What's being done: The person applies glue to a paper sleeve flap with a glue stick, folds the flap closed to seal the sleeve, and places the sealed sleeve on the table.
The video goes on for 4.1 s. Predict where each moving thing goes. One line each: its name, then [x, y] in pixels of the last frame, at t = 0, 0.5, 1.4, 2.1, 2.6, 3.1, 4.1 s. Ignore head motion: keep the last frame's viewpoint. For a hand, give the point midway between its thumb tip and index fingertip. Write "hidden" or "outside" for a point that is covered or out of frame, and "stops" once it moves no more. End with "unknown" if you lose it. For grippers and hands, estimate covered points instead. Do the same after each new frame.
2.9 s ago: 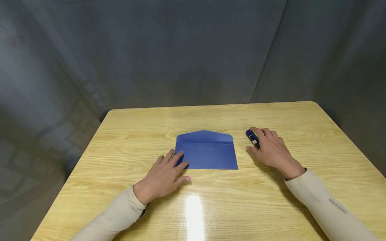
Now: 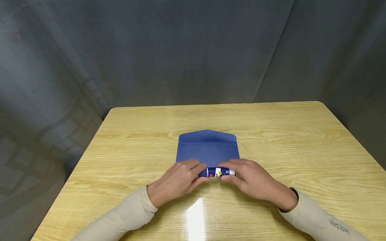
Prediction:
blue and white glue stick: [220, 172] [220, 173] [221, 169] [222, 166] stops
dark blue glue stick cap: [203, 172] [204, 173] [202, 170] [200, 167] [200, 164] [196, 159] [165, 150]
left hand: [210, 177] [210, 176] [209, 174] [206, 170] [206, 169] [202, 162] [168, 153]
right hand: [222, 173] [222, 175] [223, 171] [226, 167] stops

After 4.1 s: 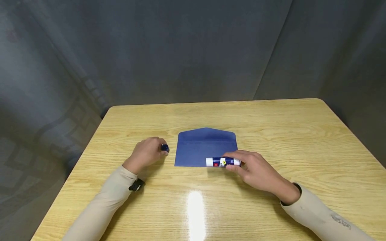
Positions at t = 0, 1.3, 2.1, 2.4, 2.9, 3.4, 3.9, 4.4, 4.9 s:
blue and white glue stick: [223, 162] [220, 163] [214, 171] [212, 168] [211, 164] [211, 165] [212, 167] [214, 164] [211, 160]
left hand: [168, 151] [194, 157] [211, 176] [209, 172] [208, 170] [209, 171] [210, 171] [210, 169] [207, 165]
right hand: [227, 163] [224, 165] [216, 174] [224, 171] [224, 169] [225, 169] [232, 169] [234, 168] [226, 162]

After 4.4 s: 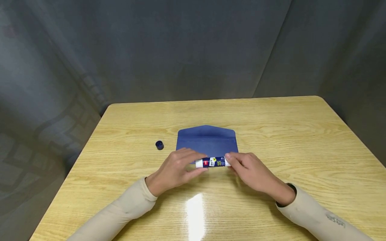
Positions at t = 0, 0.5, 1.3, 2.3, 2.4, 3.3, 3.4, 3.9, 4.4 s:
right hand: [233, 165] [226, 160] [226, 162] [227, 159] [226, 159] [226, 163] [226, 163] [224, 165] [231, 167]

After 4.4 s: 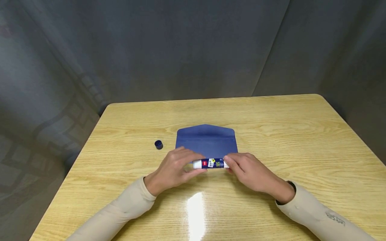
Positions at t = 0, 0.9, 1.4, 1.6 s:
blue and white glue stick: [211, 163] [210, 168] [199, 138] [191, 132]
left hand: [208, 168] [209, 174] [192, 165] [191, 165]
right hand: [231, 166] [211, 173] [198, 143] [190, 136]

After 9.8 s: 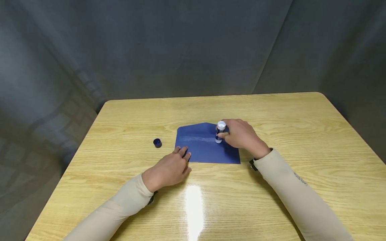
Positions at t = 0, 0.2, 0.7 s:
blue and white glue stick: [220, 133] [226, 133] [238, 134]
right hand: [221, 134] [227, 134] [240, 134]

